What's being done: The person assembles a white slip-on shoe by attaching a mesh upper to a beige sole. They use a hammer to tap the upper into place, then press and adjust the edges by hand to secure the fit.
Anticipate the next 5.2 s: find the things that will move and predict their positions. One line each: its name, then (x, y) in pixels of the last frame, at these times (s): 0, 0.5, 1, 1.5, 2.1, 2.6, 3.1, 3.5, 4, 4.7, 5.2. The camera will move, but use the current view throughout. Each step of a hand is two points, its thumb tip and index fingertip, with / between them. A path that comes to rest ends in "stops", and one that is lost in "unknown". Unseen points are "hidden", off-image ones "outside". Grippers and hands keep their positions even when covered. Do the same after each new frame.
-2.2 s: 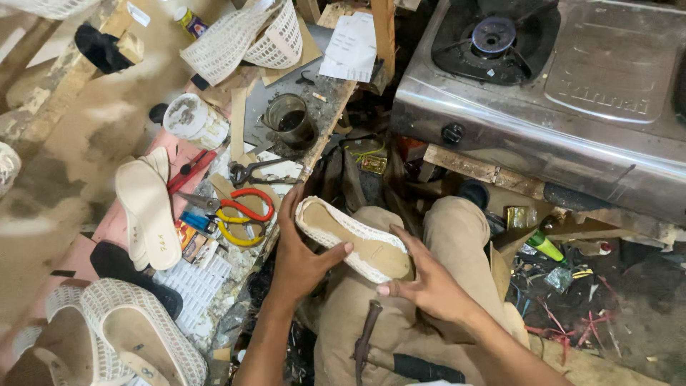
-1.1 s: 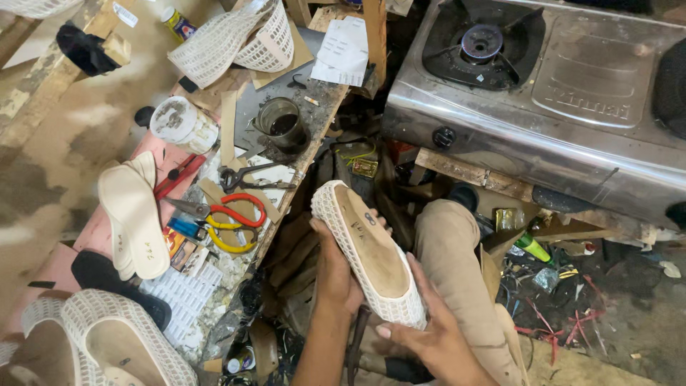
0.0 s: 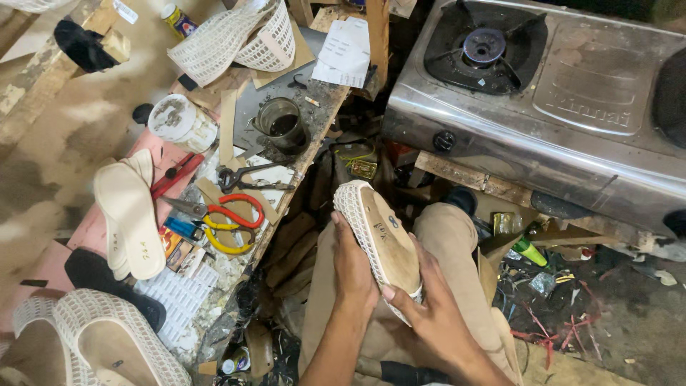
white mesh shoe on a last: (377, 247) (477, 198) (515, 19) (440, 195) (399, 234) (380, 236) (375, 235) (378, 236) (372, 238) (363, 244) (410, 253)
left hand: (335, 217)/(368, 202) (365, 220)/(379, 212) (371, 222)/(384, 211) (390, 187)/(369, 160) (400, 209)/(366, 167) (378, 207)/(339, 172) (388, 211)/(346, 170) (374, 202)/(342, 171) (366, 204)/(333, 174) (358, 218)/(312, 188) (405, 249)/(369, 206)
right hand: (386, 293)/(409, 239) (480, 229)/(482, 201) (506, 74)/outside (482, 193)/(432, 189) (408, 235)/(414, 197) (398, 238)/(388, 207) (375, 270)/(390, 208) (402, 287)/(396, 240) (391, 246)/(383, 215) (405, 270)/(394, 243) (433, 300)/(422, 229)

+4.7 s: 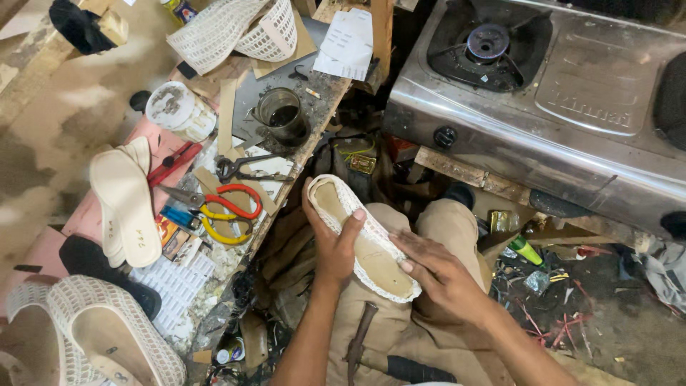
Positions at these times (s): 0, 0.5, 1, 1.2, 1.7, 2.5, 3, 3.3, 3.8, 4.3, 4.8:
white mesh shoe on a last: (362, 238) (409, 248) (431, 247) (431, 244) (424, 245) (424, 248) (426, 241) stops
left hand: (358, 212)/(311, 180) (405, 244)/(369, 200) (359, 213)/(376, 204) (366, 224)/(377, 204) (363, 233)/(376, 210) (364, 232)/(377, 216) (372, 222)/(377, 208) (378, 220)/(377, 203) (369, 232)/(368, 205) (372, 227)/(372, 206) (376, 222)/(372, 201)
right hand: (404, 265)/(393, 237) (431, 295)/(422, 225) (388, 256)/(403, 203) (388, 254)/(402, 201) (389, 261)/(392, 212) (389, 267)/(390, 216) (389, 255)/(398, 202) (386, 258)/(389, 215) (385, 256)/(377, 223) (387, 253)/(379, 222) (388, 249)/(394, 202)

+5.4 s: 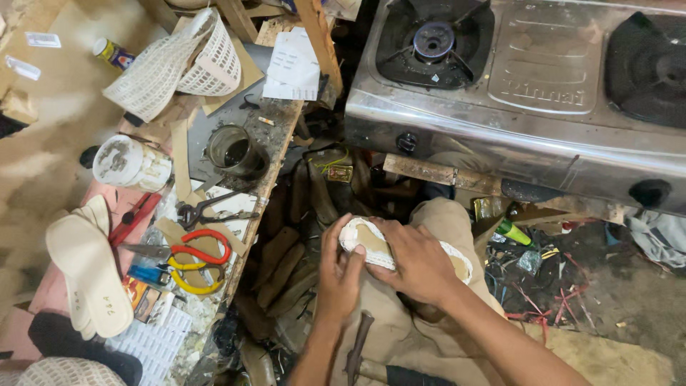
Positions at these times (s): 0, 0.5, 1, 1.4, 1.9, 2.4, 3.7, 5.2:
white mesh shoe on a last: (405, 250) (405, 249) (385, 252) (374, 315) (383, 332) (380, 331) (384, 333) (384, 337)
left hand: (366, 250)/(347, 219) (380, 247)/(349, 218) (381, 256)/(345, 212) (375, 270)/(352, 219) (389, 303)/(366, 244) (383, 287)/(373, 242) (380, 281)/(383, 249) (377, 292)/(378, 248)
right hand: (372, 270)/(373, 220) (376, 266)/(374, 219) (387, 282)/(383, 219) (400, 283)/(394, 248) (393, 274)/(380, 267) (385, 277)/(376, 267) (400, 286)/(385, 273) (389, 305)/(386, 263)

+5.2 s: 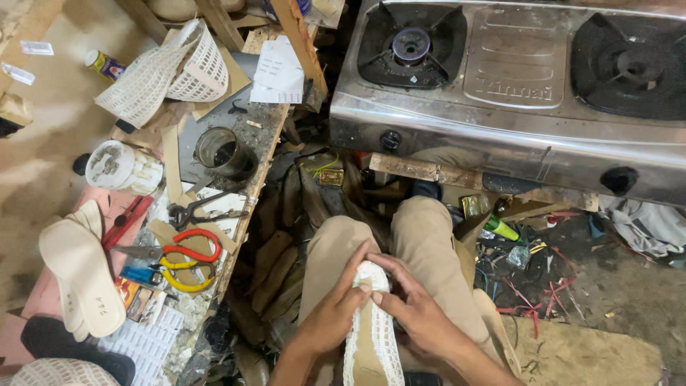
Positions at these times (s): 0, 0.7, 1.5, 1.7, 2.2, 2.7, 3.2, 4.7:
white mesh shoe on a last: (372, 327) (412, 260) (402, 249) (397, 253) (398, 250) (387, 251) stops
cobbler's hammer: (413, 379) (370, 365) (414, 247) (475, 261) (373, 236) (401, 255) (393, 265) (453, 259)
left hand: (364, 283)/(365, 242) (385, 274)/(366, 231) (377, 266)/(362, 230) (373, 270)/(356, 233) (373, 266)/(357, 232) (367, 270)/(349, 232) (361, 277)/(343, 234) (395, 276)/(387, 236)
right hand: (375, 296)/(373, 256) (384, 371)/(371, 355) (428, 267)/(424, 262) (441, 256)/(422, 220) (385, 252)/(392, 248) (380, 258)/(367, 225) (396, 284)/(399, 273) (456, 273)/(453, 283)

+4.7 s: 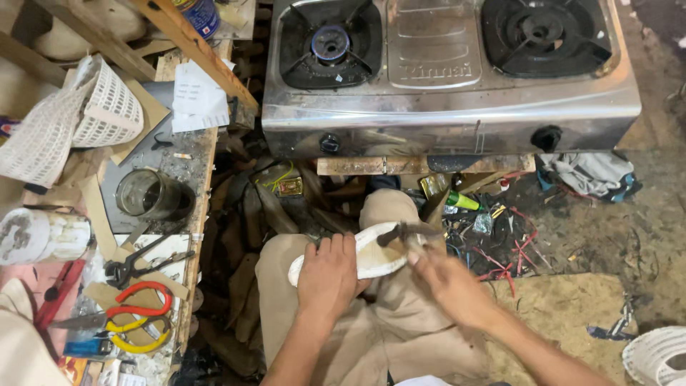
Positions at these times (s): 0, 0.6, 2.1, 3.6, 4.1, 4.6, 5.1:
white mesh shoe on a last: (354, 255) (353, 255) (349, 275) (179, 309) (237, 288) (178, 352) (228, 373)
cobbler's hammer: (414, 247) (445, 234) (367, 369) (341, 362) (341, 362) (341, 362) hidden
black metal pincers: (137, 264) (137, 264) (137, 264) (272, 231) (326, 279) (243, 228) (114, 244)
left hand: (363, 277)/(346, 239) (359, 276)/(343, 239) (413, 260)/(402, 227) (147, 266)/(181, 244) (262, 249)/(274, 226) (202, 334)/(223, 298) outside/(275, 370)
right hand: (418, 260)/(420, 269) (451, 240)/(447, 270) outside/(373, 379) (245, 268)/(255, 253) (313, 293)/(324, 301) (239, 251)/(245, 237) (131, 269)/(116, 251)

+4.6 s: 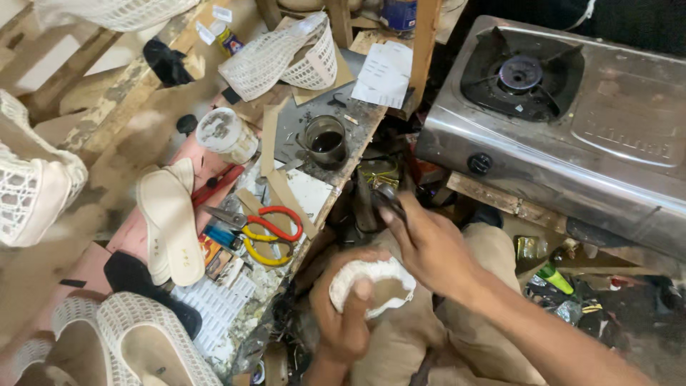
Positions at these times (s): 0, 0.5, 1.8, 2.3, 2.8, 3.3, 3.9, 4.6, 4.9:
white mesh shoe on a last: (371, 285) (373, 324) (436, 343) (430, 343) (430, 343) (430, 343) (430, 343) (469, 305) (505, 280)
black metal pincers: (391, 206) (278, 170) (290, 171) stops
tan cardboard strip: hidden hidden hidden hidden hidden (253, 180) (547, 95) (520, 66) (551, 194)
tan cardboard strip: (268, 139) (268, 139) (268, 139) (268, 139) (256, 160) (245, 188) (256, 185) stops
tan cardboard strip: (285, 195) hidden hidden (282, 200) (258, 230) (251, 230) (243, 230) stops
left hand: (364, 280)/(377, 258) (393, 358)/(393, 344) (477, 373)/(484, 312) (230, 236)/(290, 229) (258, 241)/(265, 235) (260, 175)/(237, 156) (375, 313)/(371, 287) (420, 342)/(420, 303) (467, 301)/(458, 255)
right hand: (387, 224)/(392, 214) (281, 196)/(278, 176) (287, 194)/(265, 181) (282, 228)/(261, 201) (277, 187)/(268, 172) (282, 167)/(270, 177) (544, 118)/(548, 102) (551, 76)/(546, 75) (600, 214)/(584, 202)

